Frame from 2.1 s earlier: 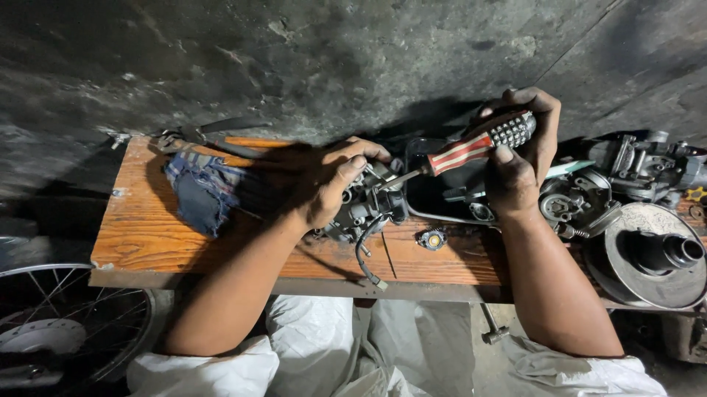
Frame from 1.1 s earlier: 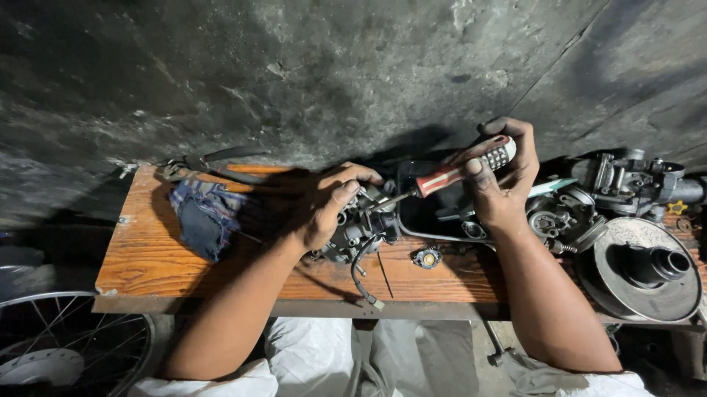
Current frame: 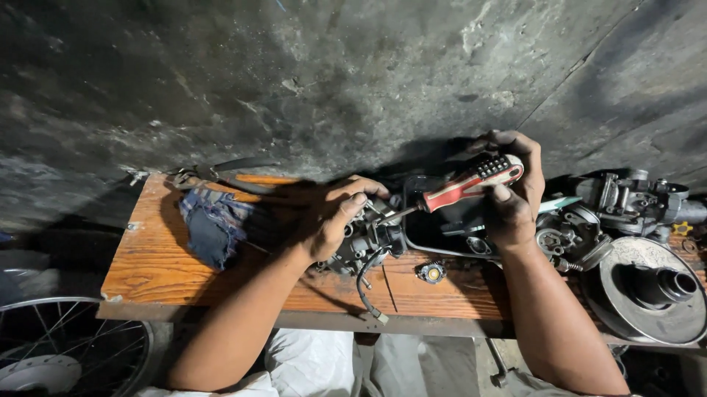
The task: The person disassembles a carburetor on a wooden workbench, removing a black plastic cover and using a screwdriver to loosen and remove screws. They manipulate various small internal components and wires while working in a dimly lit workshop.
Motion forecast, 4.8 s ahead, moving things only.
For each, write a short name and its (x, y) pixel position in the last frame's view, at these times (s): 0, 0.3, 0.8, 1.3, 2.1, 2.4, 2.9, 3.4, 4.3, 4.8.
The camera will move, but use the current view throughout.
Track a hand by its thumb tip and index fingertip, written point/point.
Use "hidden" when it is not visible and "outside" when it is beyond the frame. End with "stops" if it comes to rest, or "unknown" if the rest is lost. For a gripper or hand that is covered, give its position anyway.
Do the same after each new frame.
left hand: (362, 198)/(385, 198) (362, 199)/(385, 198) (363, 200)/(385, 200) (359, 201)/(383, 200) (356, 197)/(381, 202) (354, 199)/(382, 202) (352, 198)/(382, 201) (359, 209)/(383, 201) (380, 226)/(377, 189) (396, 269)/(402, 245)
right hand: (500, 184)/(501, 136) (486, 183)/(501, 140) (486, 187)/(495, 141) (482, 185)/(501, 158) (482, 183)/(500, 163) (483, 185)/(504, 160) (503, 187)/(526, 167) (498, 187)/(520, 169) (496, 187)/(520, 169) (486, 183)/(511, 166)

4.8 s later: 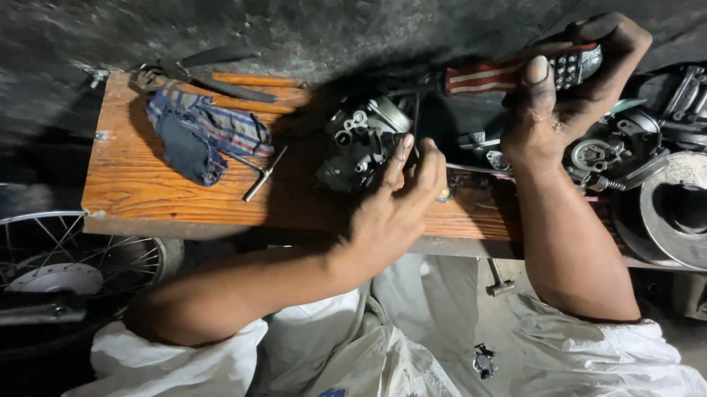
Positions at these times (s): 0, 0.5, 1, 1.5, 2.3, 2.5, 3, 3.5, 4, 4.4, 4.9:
American-flag handled screwdriver: (484, 78) (486, 80) (481, 80) (470, 80) (468, 79) (468, 80) (466, 83) (467, 80) (468, 81) (505, 67) (522, 88)
left hand: (403, 189)/(411, 160) (398, 185)/(421, 160) (405, 185)/(405, 161) (434, 178)/(429, 157) (349, 162)/(341, 154) (350, 166)/(345, 156) (363, 160)/(359, 150) (353, 180)/(364, 124) (345, 180)/(384, 115) (363, 167)/(368, 111) (382, 160)/(342, 106)
right hand: (540, 62)/(582, 34) (538, 63)/(583, 37) (528, 61)/(574, 35) (518, 60)/(558, 34) (516, 59)/(559, 35) (514, 59)/(557, 35) (513, 64)/(554, 38) (516, 61)/(558, 34) (517, 64)/(560, 36) (569, 60)/(621, 32) (592, 86)/(666, 42)

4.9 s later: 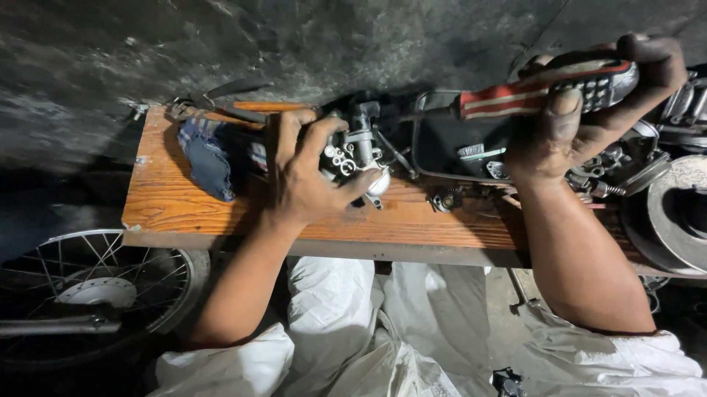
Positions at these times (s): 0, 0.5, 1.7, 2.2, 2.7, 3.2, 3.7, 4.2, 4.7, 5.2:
American-flag handled screwdriver: (503, 100) (502, 77) (475, 56) (452, 77) (444, 77) (445, 81) (447, 86) (448, 98) (445, 104) (440, 95)
left hand: (381, 173)/(342, 126) (373, 132)/(389, 81) (371, 142)/(384, 106) (373, 145)/(384, 104) (371, 148)/(384, 108) (372, 150)/(385, 109) (372, 148)/(383, 105) (371, 151)/(383, 106) (360, 149)/(381, 106) (370, 148)/(380, 102)
right hand: (568, 94)/(635, 50) (571, 48)/outside (534, 12)/outside (487, 45)/outside (477, 42)/outside (481, 47)/outside (460, 78)/outside (456, 92)/(502, 24) (462, 108)/(498, 41) (489, 79)/outside

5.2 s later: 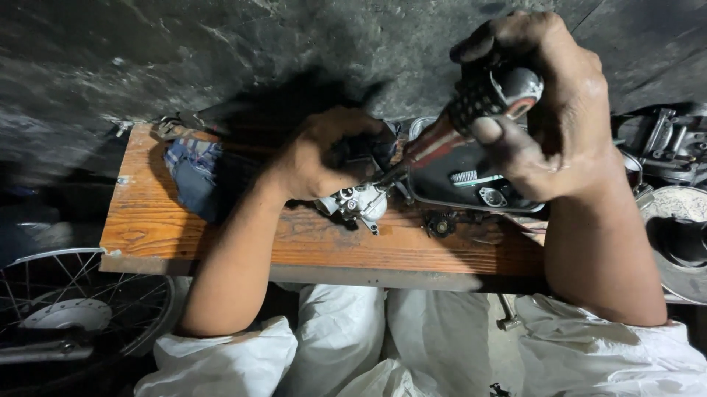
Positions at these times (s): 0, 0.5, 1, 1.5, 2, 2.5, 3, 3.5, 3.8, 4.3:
left hand: (369, 175)/(380, 134) (367, 187)/(380, 131) (375, 180)/(382, 133) (372, 170)/(384, 136) (369, 169)/(382, 134) (375, 167)/(384, 137) (373, 161)/(383, 136) (375, 159)/(383, 135) (365, 158)/(383, 136) (374, 157)/(386, 137)
right hand: (487, 122)/(481, 50) (489, 139)/(473, 57) (490, 128)/(470, 50) (476, 136)/(492, 51) (475, 128)/(481, 64) (451, 147)/(485, 70) (469, 135)/(471, 65) (489, 147)/(467, 54) (477, 125)/(498, 59) (488, 151)/(471, 71)

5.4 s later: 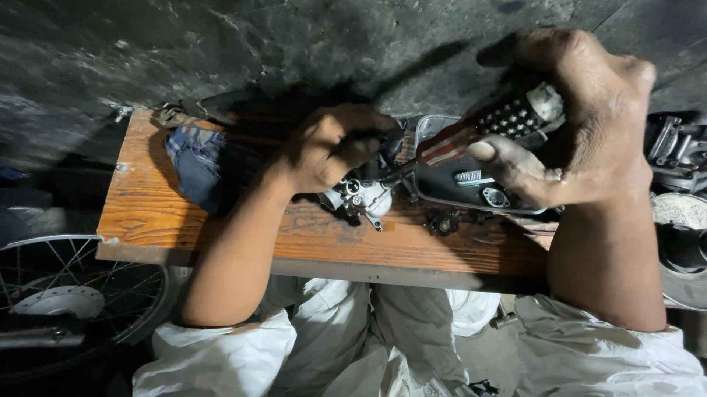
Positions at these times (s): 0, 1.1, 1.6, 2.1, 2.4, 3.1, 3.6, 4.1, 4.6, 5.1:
right hand: (471, 140)/(498, 61) (491, 116)/(499, 67) (504, 157)/(494, 69) (475, 132)/(504, 83) (480, 146)/(504, 61) (474, 122)/(508, 81) (502, 137)/(496, 65) (475, 130)/(504, 81) (490, 130)/(499, 81) (471, 151)/(493, 65)

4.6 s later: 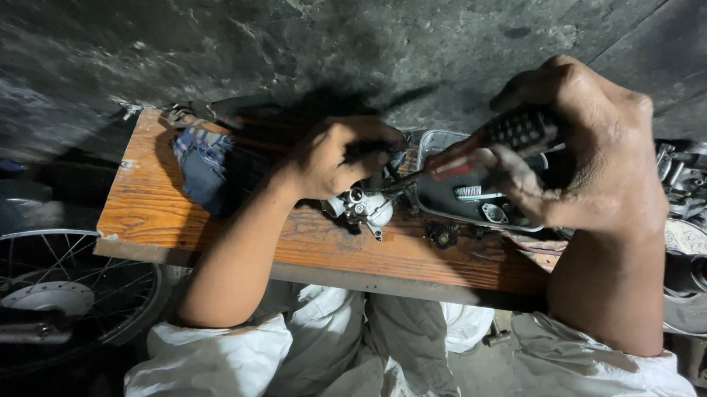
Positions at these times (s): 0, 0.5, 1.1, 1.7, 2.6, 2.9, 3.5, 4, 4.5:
right hand: (498, 150)/(508, 105) (481, 168)/(504, 90) (463, 153)/(509, 102) (495, 171)/(503, 111) (494, 160)/(496, 101) (473, 150)/(505, 96) (505, 159)/(491, 92) (492, 171)/(498, 88) (468, 156)/(507, 97)

